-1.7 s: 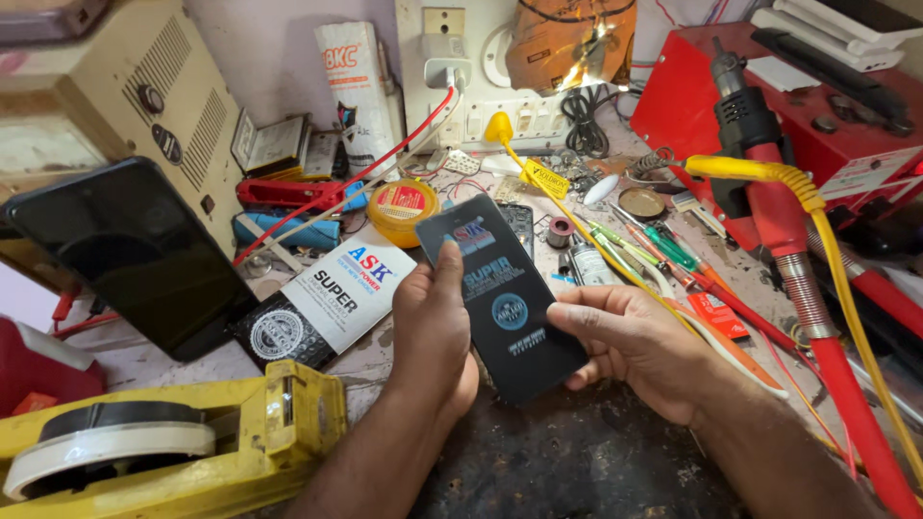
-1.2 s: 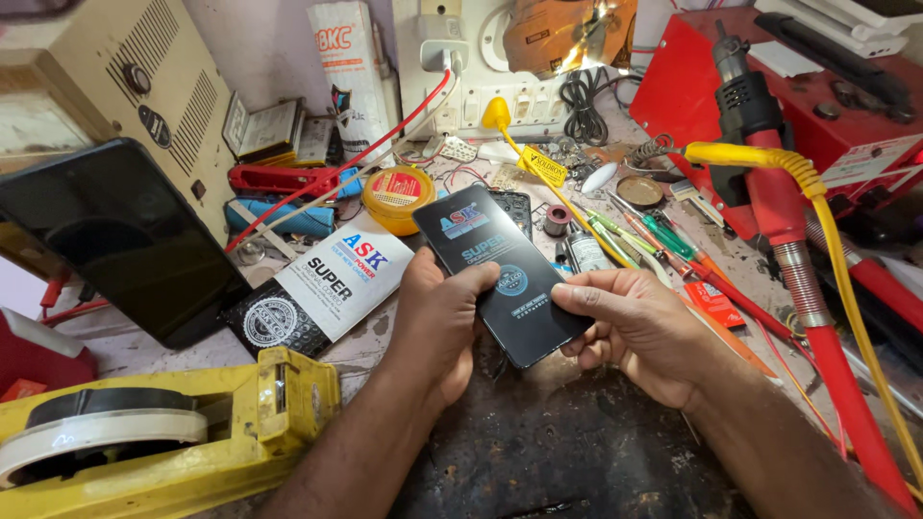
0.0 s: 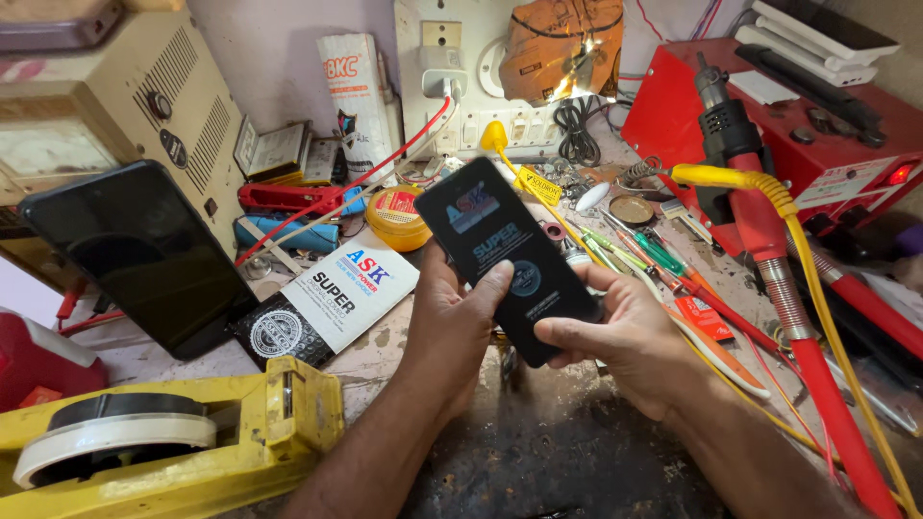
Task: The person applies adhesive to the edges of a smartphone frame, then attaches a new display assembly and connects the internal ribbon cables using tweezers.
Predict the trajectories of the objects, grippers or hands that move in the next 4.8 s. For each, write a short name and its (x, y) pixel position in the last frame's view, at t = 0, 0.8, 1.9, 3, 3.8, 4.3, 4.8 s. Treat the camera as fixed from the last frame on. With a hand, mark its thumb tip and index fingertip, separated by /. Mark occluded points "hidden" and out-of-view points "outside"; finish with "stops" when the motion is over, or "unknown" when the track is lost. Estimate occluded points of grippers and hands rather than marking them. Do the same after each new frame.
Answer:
opened smartphone with orange ribbon cable: (508, 262) (469, 272) (528, 258) (493, 238) (484, 243) (526, 304) (540, 352)
white and black ASK Super package: (329, 303) (329, 303) (329, 303) (417, 303) (497, 458) (522, 428) (522, 428)
left hand: (508, 268)/(483, 229) (459, 255)/(459, 238) (492, 240)/(496, 215) (461, 217)/(464, 189) (457, 221)/(457, 212) (511, 295)/(526, 283) (493, 448)/(418, 318)
right hand: (541, 328)/(537, 288) (558, 330)/(571, 266) (520, 254)/(505, 245) (491, 353)/(491, 289) (549, 493)/(549, 431) (550, 399)/(603, 251) (586, 431)/(580, 264)

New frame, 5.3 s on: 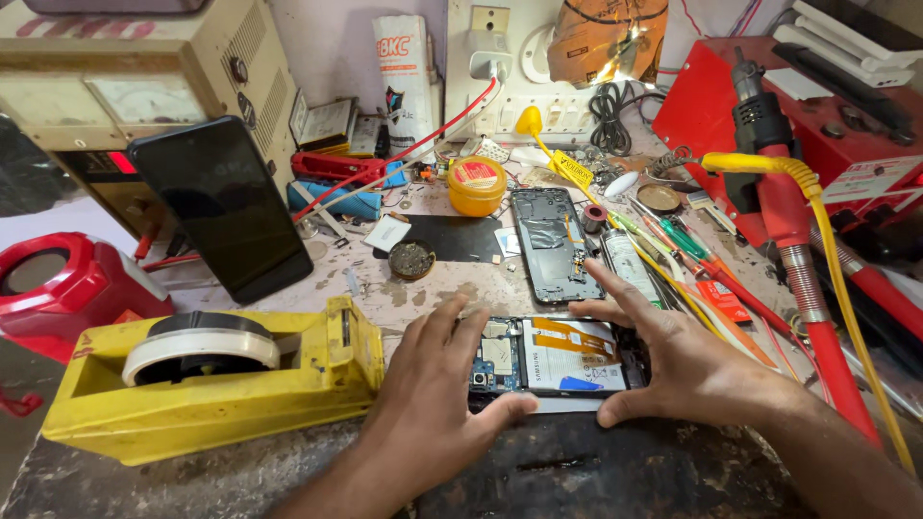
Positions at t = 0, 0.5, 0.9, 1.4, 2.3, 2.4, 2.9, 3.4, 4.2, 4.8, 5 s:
opened smartphone with orange ribbon cable: (545, 358) (551, 362) (549, 362) (542, 365) (528, 367) (527, 367) (523, 374) stops
left hand: (526, 407)/(478, 304) (530, 412)/(506, 300) (523, 424)/(515, 317) (511, 423)/(488, 360) (596, 444)/(570, 327) (589, 443)/(567, 340) (587, 444)/(596, 354) (591, 443)/(604, 359) (608, 446)/(581, 320) (581, 353)/(586, 344) (576, 363)/(585, 353)
right hand: (597, 423)/(587, 253) (614, 421)/(613, 267) (611, 419)/(623, 264) (634, 405)/(608, 297) (630, 374)/(622, 333) (623, 368)/(623, 336) (626, 342)/(635, 344) (619, 396)/(627, 371) (614, 391)/(624, 375) (637, 376)/(637, 363) (634, 378)/(632, 362)

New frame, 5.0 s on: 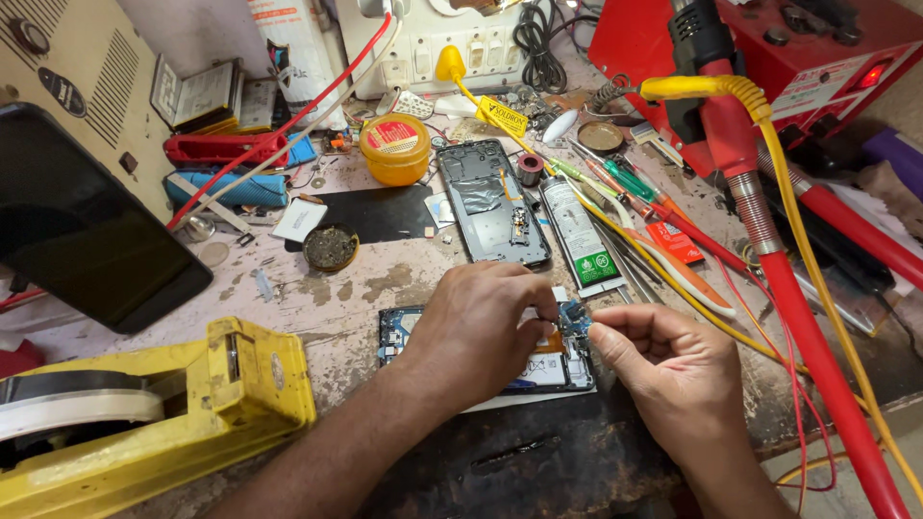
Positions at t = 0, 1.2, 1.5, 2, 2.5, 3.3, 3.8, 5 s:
opened smartphone with orange ribbon cable: (487, 350) (484, 353) (484, 352) (482, 353) (483, 352) (483, 352) (485, 351) (468, 334)
left hand: (537, 331)/(544, 320) (539, 345)/(564, 320) (535, 347)/(564, 315) (531, 342)/(553, 314) (551, 341)/(553, 324) (550, 349)/(554, 328) (562, 423)/(544, 320) (531, 414)/(538, 293)
right hand: (597, 334)/(594, 318) (585, 352)/(591, 320) (581, 351)/(593, 322) (582, 351)/(583, 321) (578, 341)/(577, 305) (596, 340)/(571, 310) (588, 348)/(571, 321) (578, 344)/(557, 329)

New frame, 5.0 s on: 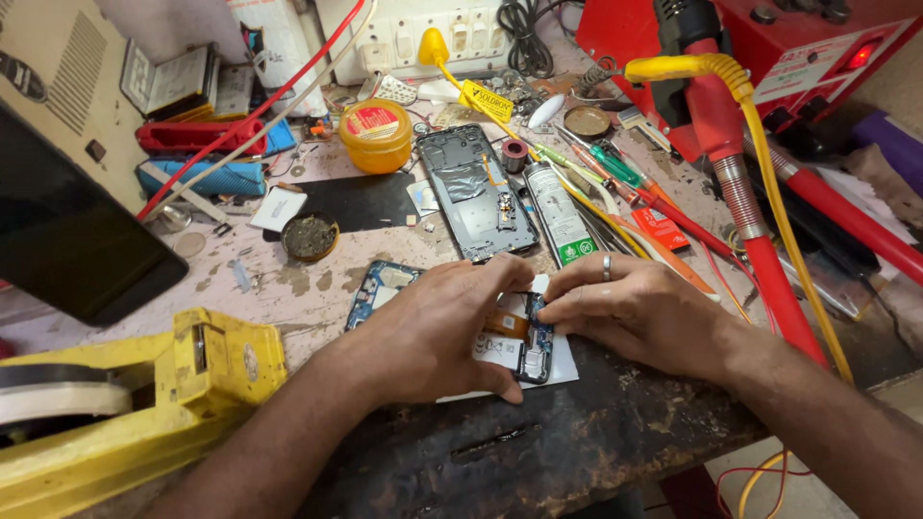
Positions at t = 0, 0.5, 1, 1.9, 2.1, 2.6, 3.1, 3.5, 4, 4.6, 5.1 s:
opened smartphone with orange ribbon cable: (454, 323) (454, 328) (452, 308) (457, 302) (454, 301) (456, 301) (456, 300) (456, 298) (458, 298) stops
white and black ASK Super package: (469, 343) (469, 343) (451, 334) (444, 327) stops
left hand: (518, 402)/(524, 281) (512, 412)/(499, 250) (455, 407)/(473, 295) (509, 398)/(500, 368) (510, 396)/(503, 373) (516, 401)/(507, 369) (511, 396)/(511, 365) (511, 397)/(514, 367) stops
right hand: (565, 332)/(544, 317) (554, 324)/(544, 311) (538, 356)/(535, 343) (544, 367)/(534, 338) (541, 368)/(534, 337) (542, 367)/(532, 344) (545, 368)/(540, 331) (545, 371)/(544, 337) (548, 331)/(549, 323) (537, 331)/(551, 329) (541, 331)/(555, 326)

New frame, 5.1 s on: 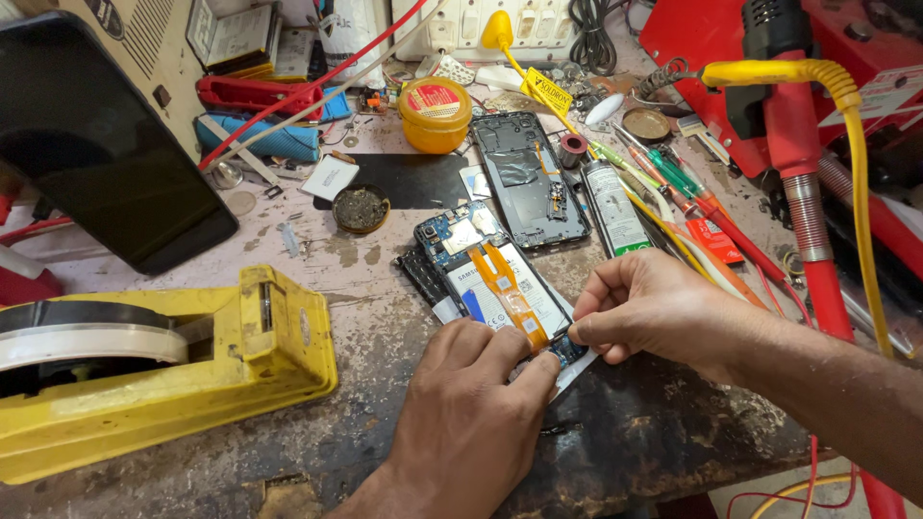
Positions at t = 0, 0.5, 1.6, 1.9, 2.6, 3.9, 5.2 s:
left hand: (542, 394)/(550, 362) (541, 389)/(547, 361) (544, 396)/(539, 365) (544, 395)/(540, 365) (548, 394)/(545, 365) (551, 394)/(548, 364) (544, 372)/(544, 342)
right hand: (568, 331)/(583, 327) (569, 330)/(578, 326) (588, 343)/(576, 324) (588, 347)/(572, 329) (589, 361)/(570, 332) (604, 360)/(575, 339) (586, 333)/(574, 318)

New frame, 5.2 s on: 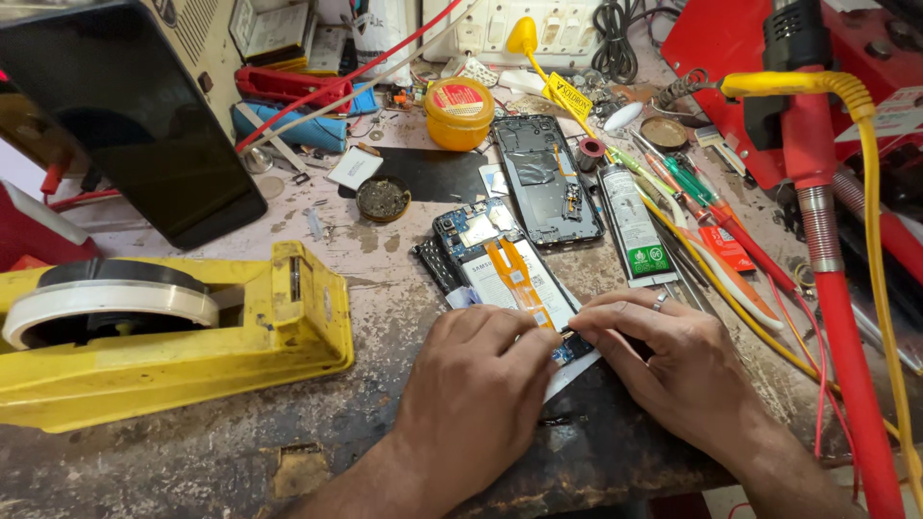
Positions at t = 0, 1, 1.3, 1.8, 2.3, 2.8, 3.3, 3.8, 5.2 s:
left hand: (551, 366)/(552, 337) (538, 336)/(546, 327) (543, 338)/(554, 327) (543, 340)/(549, 327) (547, 347)/(550, 335) (543, 346)/(539, 334) (543, 365)/(535, 356) (547, 341)/(535, 337) (539, 346)/(531, 332)
right hand: (593, 332)/(582, 318) (582, 335)/(574, 324) (578, 342)/(569, 331) (580, 362)/(573, 343) (584, 333)/(578, 307) (577, 338)/(570, 318) (577, 344)/(558, 321) (573, 343)/(572, 323) (586, 356)/(570, 328)

